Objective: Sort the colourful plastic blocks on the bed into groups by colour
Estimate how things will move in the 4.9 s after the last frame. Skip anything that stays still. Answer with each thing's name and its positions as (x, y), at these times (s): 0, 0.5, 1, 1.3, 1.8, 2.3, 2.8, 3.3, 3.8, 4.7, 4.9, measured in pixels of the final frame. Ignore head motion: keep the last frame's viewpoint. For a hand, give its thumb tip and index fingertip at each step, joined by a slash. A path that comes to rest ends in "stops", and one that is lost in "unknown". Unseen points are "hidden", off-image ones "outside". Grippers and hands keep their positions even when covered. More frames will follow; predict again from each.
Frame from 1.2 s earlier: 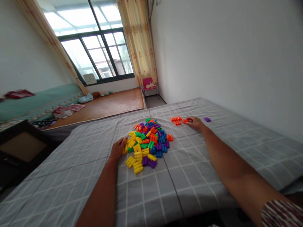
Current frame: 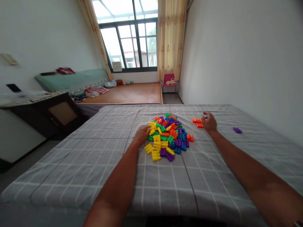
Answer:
orange plastic block: (158, 120) (158, 120) (183, 122) (201, 123) (212, 116) (208, 118) (206, 118) stops
orange plastic block: hidden hidden (157, 118) (157, 118) (157, 118) (157, 118) (157, 118) (157, 118) (155, 118) (195, 118) (195, 117)
right hand: (202, 117)/(202, 113) (160, 122)/(156, 121) unknown

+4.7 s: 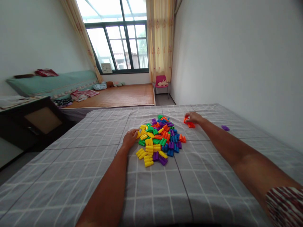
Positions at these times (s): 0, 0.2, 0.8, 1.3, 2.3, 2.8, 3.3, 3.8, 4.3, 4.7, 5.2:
orange plastic block: hidden hidden hidden hidden (162, 120) (162, 120) (162, 120) (162, 120) (166, 120) (168, 120) (195, 115)
right hand: (186, 122)/(185, 118) (186, 122)/(185, 117) (186, 122)/(184, 118) (187, 121)/(185, 117) (146, 132)/(144, 128) (163, 127)/(160, 127) (163, 127)/(159, 126) (164, 131)/(161, 130) unknown

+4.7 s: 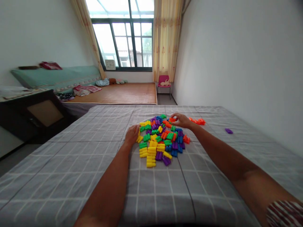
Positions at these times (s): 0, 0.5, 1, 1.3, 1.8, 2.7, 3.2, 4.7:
orange plastic block: (172, 120) (199, 116) (196, 120) stops
orange plastic block: hidden hidden hidden hidden (153, 123) (152, 123) (200, 114) (207, 124)
right hand: (173, 123)/(172, 118) (199, 121)/(197, 115) (197, 123)/(194, 118) (197, 121)/(194, 118) (156, 124)/(155, 121) (154, 125)/(152, 121) (198, 117)/(199, 112) (176, 124)/(173, 120)

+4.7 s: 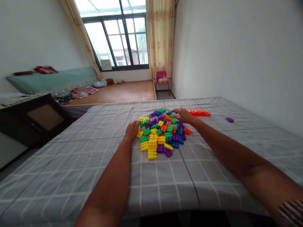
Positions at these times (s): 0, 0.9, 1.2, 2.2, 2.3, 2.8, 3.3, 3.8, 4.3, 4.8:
orange plastic block: (168, 118) (179, 116) (182, 113) (191, 109) (204, 102) (207, 110) (208, 111) (208, 111) (209, 111) hidden
orange plastic block: hidden hidden (175, 118) (175, 118) (175, 118) (175, 118) (175, 118) (175, 118) (175, 117) (199, 113)
right hand: (175, 116)/(172, 113) (182, 119)/(177, 117) (181, 116)/(179, 111) (193, 113)/(190, 108) (203, 108)/(201, 102) (210, 114)/(204, 109) (209, 114)/(207, 109) (207, 112)/(206, 110) (174, 118)/(172, 114) (200, 116)/(196, 112)

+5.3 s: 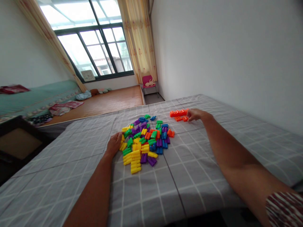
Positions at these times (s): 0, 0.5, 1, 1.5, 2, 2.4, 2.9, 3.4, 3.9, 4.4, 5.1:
orange plastic block: hidden hidden (159, 135) (159, 135) (159, 135) (159, 135) (158, 131) (156, 127) (174, 113) (189, 120) (185, 118)
right hand: (188, 122)/(188, 119) (184, 121)/(185, 119) (194, 113)/(192, 110) (192, 113)/(190, 110) (184, 120)/(183, 119) (176, 118)/(176, 117) (157, 135)/(148, 131) (158, 128)/(156, 126) (176, 116)/(174, 112) (191, 120)/(189, 116) (186, 115)/(184, 114)

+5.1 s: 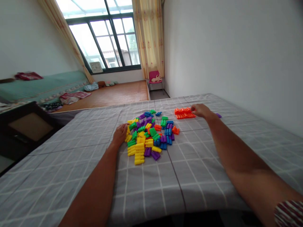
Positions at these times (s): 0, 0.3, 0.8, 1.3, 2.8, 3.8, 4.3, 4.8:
green plastic block: (153, 132) (153, 132) (154, 128) (183, 122) (186, 126) stops
blue plastic block: (170, 123) (170, 123) (170, 123) (170, 123) (170, 123) (170, 123) (174, 117) (207, 105)
right hand: (192, 113)/(190, 112) (163, 125)/(160, 125) (156, 127)/(152, 124) (181, 121)/(180, 120) (173, 122)/(169, 121) (177, 120)/(171, 117) (175, 121)/(171, 115) (205, 108)/(206, 104)

